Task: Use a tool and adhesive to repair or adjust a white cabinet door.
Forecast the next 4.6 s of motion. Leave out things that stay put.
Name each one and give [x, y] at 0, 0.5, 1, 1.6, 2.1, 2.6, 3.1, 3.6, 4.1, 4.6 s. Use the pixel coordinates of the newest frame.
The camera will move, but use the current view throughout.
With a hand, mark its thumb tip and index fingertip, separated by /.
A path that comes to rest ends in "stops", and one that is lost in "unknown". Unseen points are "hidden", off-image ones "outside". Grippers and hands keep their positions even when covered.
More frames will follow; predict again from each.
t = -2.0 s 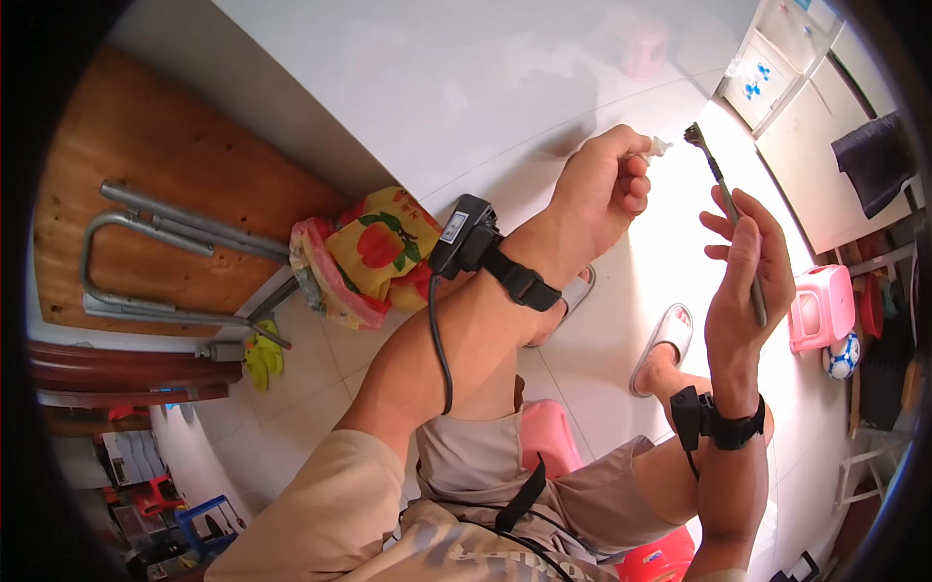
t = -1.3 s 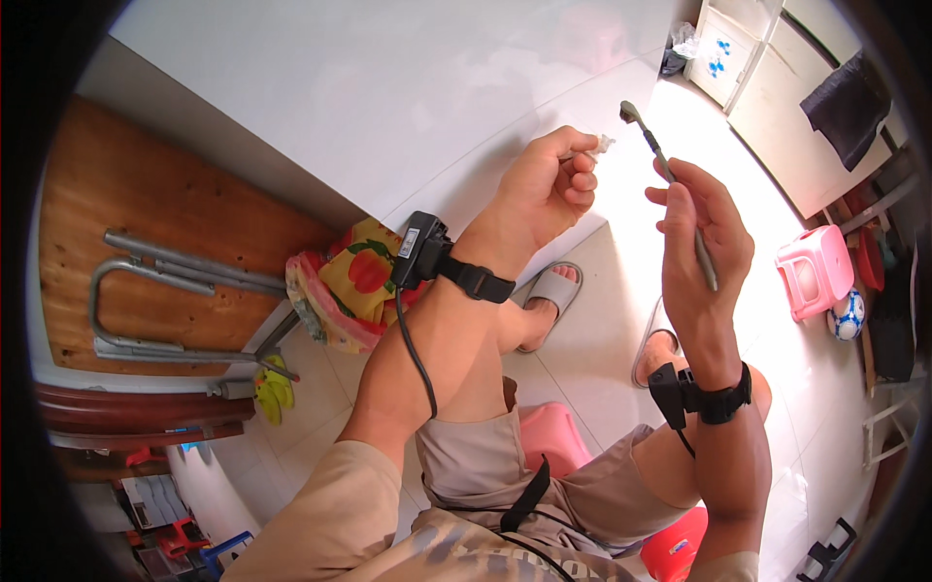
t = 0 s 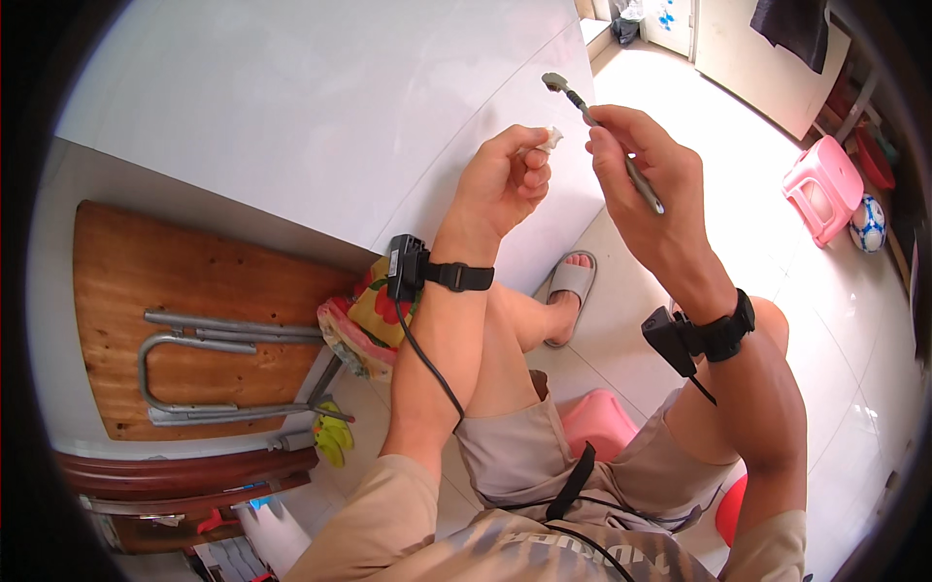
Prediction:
gray toothbrush: [596, 127] [593, 123] [534, 145] [557, 128] [512, 123] [544, 123] [535, 123] [509, 141] [548, 108] [483, 154]
crumpled white tissue: [549, 140] [545, 166] [437, 183] [456, 203] [474, 218] [449, 185] [465, 188] [459, 187] [460, 192] [467, 309]
left hand: [544, 128]/[546, 142] [533, 153]/[540, 166] [443, 174]/[432, 172] [461, 204]/[455, 197] [484, 205]/[477, 198] [454, 188]/[449, 184] [463, 192]/[456, 189] [458, 191]/[453, 188] [464, 184]/[458, 182] [485, 292]/[477, 289]
right hand: [595, 137]/[597, 120] [588, 133]/[591, 111] [531, 132]/[525, 137] [544, 127]/[548, 139] [508, 130]/[506, 124] [537, 124]/[536, 124] [519, 152]/[520, 138] [489, 154]/[503, 162] [523, 110]/[521, 118] [463, 176]/[472, 161]

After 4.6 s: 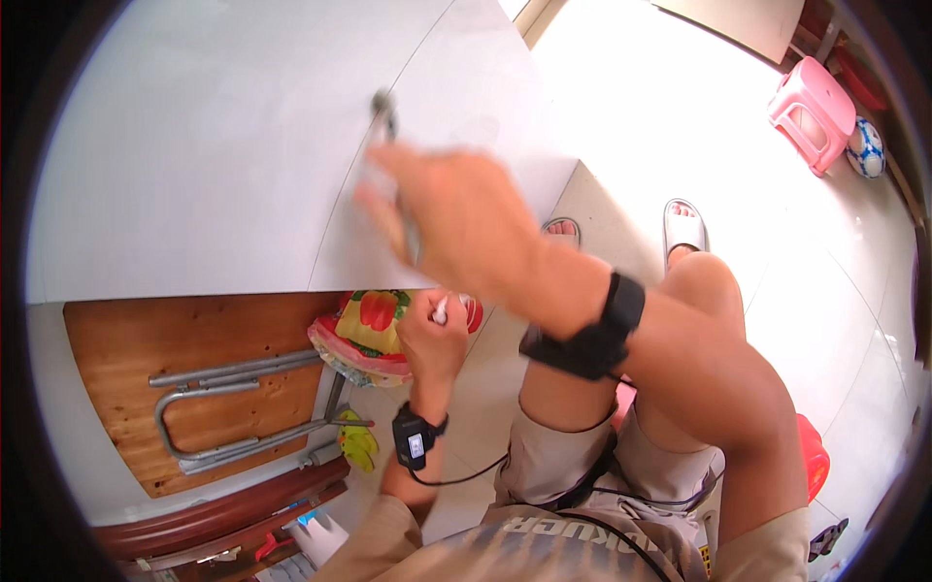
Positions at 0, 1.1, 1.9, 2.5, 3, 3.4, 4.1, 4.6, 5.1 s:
gray toothbrush: [393, 160] [389, 217] [372, 230] [408, 154] [372, 228] [443, 160] hidden hidden outside
crumpled white tissue: [440, 310] [454, 331] [494, 325] [515, 308] [497, 312] [477, 310] [433, 376] [413, 370] [401, 394]
left hand: [455, 289]/[447, 287] [462, 319]/[460, 318] [499, 317]/[493, 310] [495, 307]/[512, 306] [484, 305]/[489, 322] [466, 305]/[471, 328] [423, 376]/[425, 372] [403, 376]/[407, 371] [391, 399]/[397, 392]
right hand: [375, 193]/[385, 171] [363, 239]/[396, 235] [323, 229]/[390, 220] [346, 182]/[391, 151] [337, 253]/[383, 212] [408, 171]/[427, 149] [333, 195]/[340, 134] unknown

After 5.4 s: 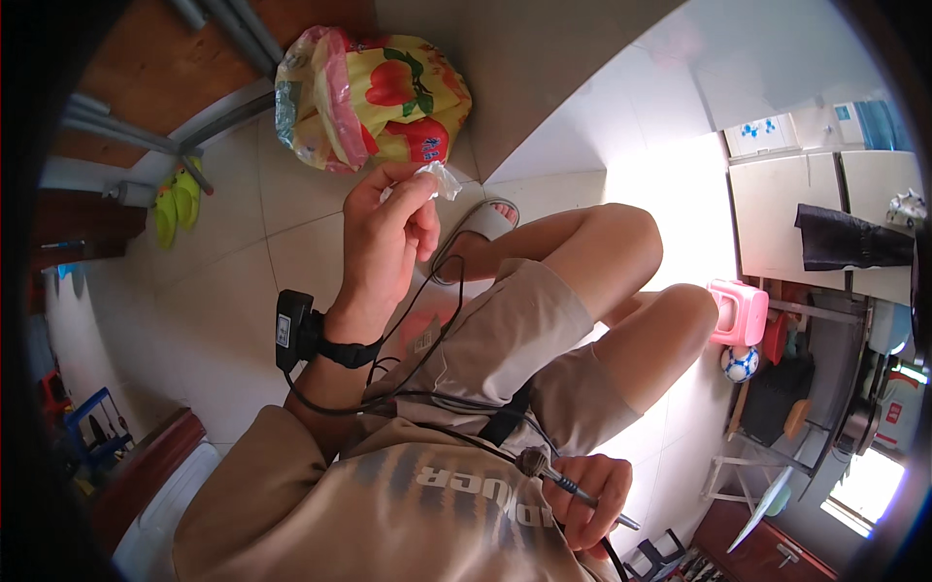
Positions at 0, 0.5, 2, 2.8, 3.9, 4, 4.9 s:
gray toothbrush: [578, 493] [579, 496] [591, 437] [690, 137] [642, 138] [667, 133] [684, 136]
crumpled white tissue: [438, 179] [524, 187] [500, 151] [644, 37] [537, 78] [508, 93] [473, 136]
left hand: [426, 176]/[425, 177] [515, 179]/[513, 187] [494, 141]/[487, 146] [654, 42]/[655, 29] [563, 83]/[561, 71] [526, 98]/[520, 87] [485, 135]/[474, 124]
right hand: [603, 553]/[583, 542] [607, 540]/[584, 540] [595, 493]/[581, 483] [676, 150]/[682, 121] [634, 138]/[637, 102] [644, 132]/[650, 95] [675, 149]/[651, 115]

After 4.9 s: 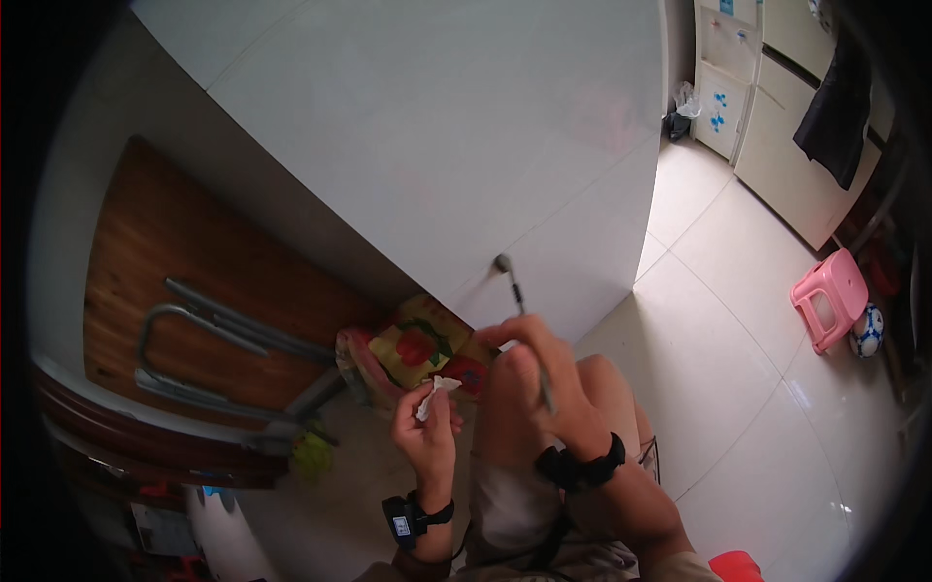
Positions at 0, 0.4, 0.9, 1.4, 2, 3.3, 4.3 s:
gray toothbrush: [526, 322] [560, 343] [536, 360] [486, 354] [531, 295] [541, 350] [533, 340]
crumpled white tissue: [435, 394] [458, 312] [462, 343] [440, 394] [450, 396] [470, 350] [473, 317]
left hand: [440, 391]/[435, 384] [459, 316]/[455, 298] [475, 340]/[472, 333] [429, 392]/[431, 388] [452, 398]/[448, 393] [476, 352]/[470, 340] [480, 320]/[472, 305]
right hand: [507, 352]/[494, 328] [523, 373]/[545, 326] [479, 465]/[525, 335] [504, 380]/[489, 343] [534, 329]/[536, 276] [547, 366]/[546, 347] [541, 357]/[539, 336]

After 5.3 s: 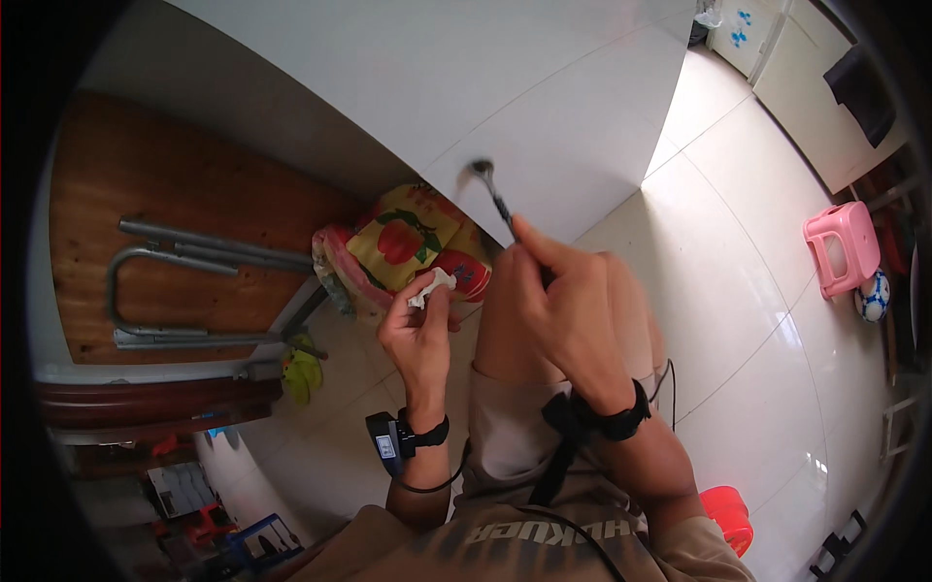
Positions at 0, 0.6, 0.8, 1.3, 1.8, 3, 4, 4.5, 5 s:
gray toothbrush: [514, 230] [558, 203] [562, 198] [593, 181] [673, 203] [610, 126] [638, 95] [655, 84] [658, 77]
crumpled white tissue: [434, 287] [478, 188] [484, 202] [532, 229] [539, 155] [582, 156] [543, 147] [545, 85] [582, 64]
left hand: [441, 287]/[433, 271] [479, 203]/[474, 177] [486, 215]/[484, 191] [546, 238]/[533, 211] [559, 153]/[556, 161] [598, 157]/[586, 137] [556, 151]/[543, 138] [550, 96]/[546, 72] [587, 64]/[577, 68]
right hand: [533, 254]/[527, 224] [566, 226]/[562, 197] [579, 218]/[573, 193] [599, 198]/[593, 180] [677, 246]/[678, 196] [634, 173]/[612, 119] [642, 134]/[637, 81] [659, 105]/[655, 71] [654, 96]/[651, 69]

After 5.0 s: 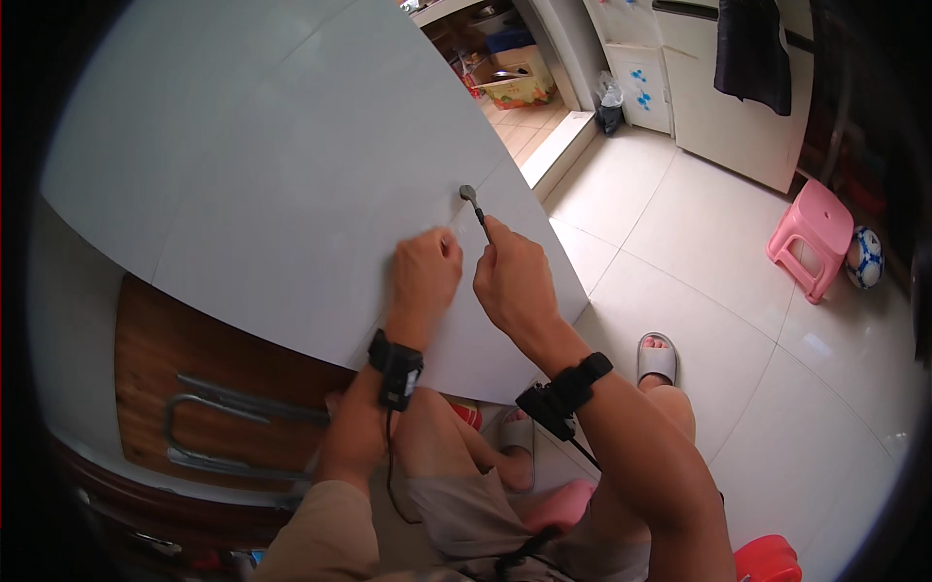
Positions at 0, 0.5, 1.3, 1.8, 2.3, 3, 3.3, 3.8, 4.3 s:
gray toothbrush: [488, 234] [504, 240] [492, 258] [500, 285] [494, 305] [484, 319] [511, 290] [512, 300] [523, 275]
crumpled white tissue: [444, 244] [453, 265] [467, 295] [499, 312] [482, 312] [484, 310] [485, 309] [496, 330] [486, 312]
left hand: [446, 244]/[442, 249] [502, 333]/[496, 315] [468, 300]/[462, 293] [499, 318]/[499, 316] [490, 314]/[485, 304] [515, 349]/[508, 345] [500, 332]/[487, 307] [500, 348]/[488, 323] [498, 337]/[483, 309]
right hand: [486, 254]/[483, 229] [498, 283]/[502, 242] [503, 276]/[492, 245] [499, 288]/[501, 296] [503, 306]/[506, 306] [497, 317]/[499, 324] [517, 298]/[521, 292] [514, 319]/[512, 311] [524, 289]/[527, 277]

